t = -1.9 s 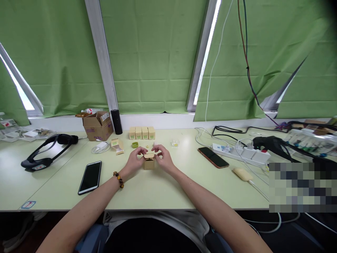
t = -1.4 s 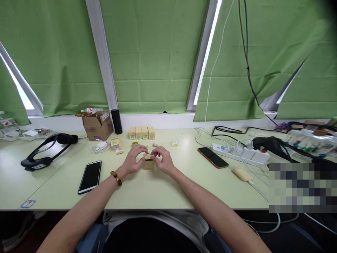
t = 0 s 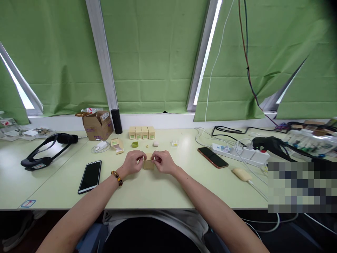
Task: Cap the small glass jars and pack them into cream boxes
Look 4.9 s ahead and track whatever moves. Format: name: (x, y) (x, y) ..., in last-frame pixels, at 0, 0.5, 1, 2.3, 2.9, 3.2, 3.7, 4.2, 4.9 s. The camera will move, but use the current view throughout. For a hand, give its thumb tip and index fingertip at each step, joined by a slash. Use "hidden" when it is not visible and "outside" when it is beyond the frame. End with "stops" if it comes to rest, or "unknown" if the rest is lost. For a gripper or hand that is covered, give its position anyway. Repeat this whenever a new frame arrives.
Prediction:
small cream cardboard box: (148, 162) (149, 159) (149, 158) (151, 155) (163, 134) (160, 134) (159, 131) stops
left hand: (142, 159)/(145, 161) (140, 156)/(143, 159) (141, 156)/(146, 151) (140, 156)/(140, 158) (141, 155)/(141, 158) stops
right hand: (154, 162)/(153, 161) (160, 154)/(160, 154) (154, 161)/(159, 158) (152, 162)/(153, 148) (165, 137)/(165, 131) (164, 138)/(163, 132) (160, 142)/(159, 138) (160, 140)/(160, 134) unknown

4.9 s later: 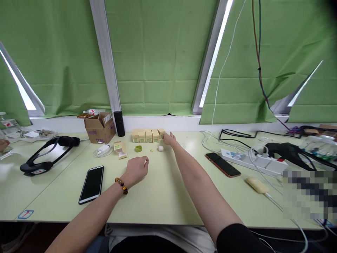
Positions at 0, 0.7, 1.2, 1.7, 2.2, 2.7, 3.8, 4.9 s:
small green jar: (138, 149) (138, 149) (139, 147) (154, 157) (156, 156) (158, 158) (144, 149) (155, 157)
tiny yellow insert: (151, 150) (151, 150) (151, 150) (151, 150) (151, 150) (151, 150) hidden (162, 158)
left hand: (146, 161)/(147, 163) (137, 154)/(138, 154) (140, 151)/(137, 146) (153, 161)/(155, 153) (153, 151)/(155, 162) (154, 155)/(156, 166) (140, 143)/(147, 145) (156, 164)/(153, 152)

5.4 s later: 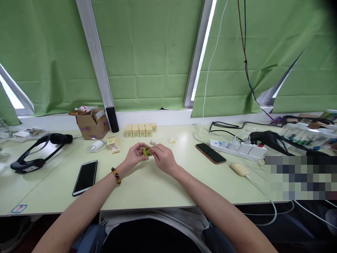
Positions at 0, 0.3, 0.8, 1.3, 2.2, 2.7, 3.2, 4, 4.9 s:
left hand: (150, 158)/(147, 147) (151, 159)/(148, 148) (151, 162)/(149, 150) (150, 163)/(149, 151) (151, 157)/(146, 146) (146, 150)/(146, 151) stops
right hand: (153, 151)/(148, 151) (152, 150)/(149, 151) (151, 151)/(150, 155) (150, 153)/(150, 156) (150, 156)/(147, 146) (151, 154)/(149, 146) (151, 155)/(148, 147) (150, 155)/(148, 146) (150, 153)/(150, 145)

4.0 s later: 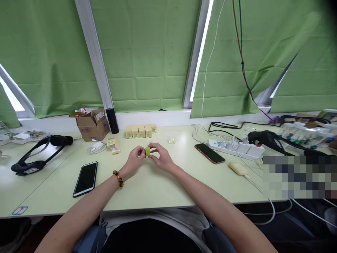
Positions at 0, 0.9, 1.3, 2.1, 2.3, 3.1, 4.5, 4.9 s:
left hand: (146, 152)/(145, 154) (145, 151)/(146, 148) (144, 151)/(146, 150) (143, 149)/(144, 150) (143, 149)/(144, 150) (143, 151)/(143, 144) (146, 154)/(147, 144) (146, 154)/(147, 144)

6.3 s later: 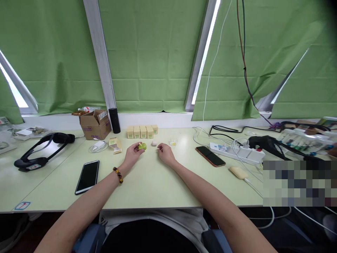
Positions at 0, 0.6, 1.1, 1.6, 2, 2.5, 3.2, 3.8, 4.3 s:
left hand: (145, 149)/(142, 143) (138, 142)/(141, 145) (141, 145)/(141, 143) (147, 154)/(144, 145) (147, 154)/(145, 146) (145, 152)/(142, 143) (146, 152)/(143, 144) (147, 154)/(147, 145) (148, 154)/(147, 145)
right hand: (160, 150)/(158, 148) (155, 144)/(154, 141) (154, 147)/(151, 145) (156, 146)/(153, 145) (151, 151)/(151, 148) (156, 144)/(156, 140) (155, 146)/(159, 143) (151, 149)/(153, 147) (151, 149)/(153, 147)

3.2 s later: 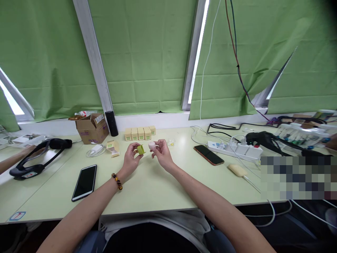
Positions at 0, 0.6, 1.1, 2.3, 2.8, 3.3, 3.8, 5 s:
pinkish-white rounded cap: (152, 145) (149, 151) (149, 151) (146, 154) (147, 151) stops
left hand: (143, 154)/(140, 146) (145, 156)/(144, 147) (146, 156)/(144, 147) (147, 155)/(149, 153) (147, 155)/(148, 150) (148, 155)/(149, 148) (148, 155)/(147, 147) (146, 155)/(143, 148)
right hand: (152, 147)/(156, 145) (148, 151)/(150, 148) (148, 150)/(151, 148) (148, 156)/(143, 150) (149, 154)/(145, 150) (149, 156)/(144, 150) (149, 156)/(144, 152) (147, 151)/(147, 147)

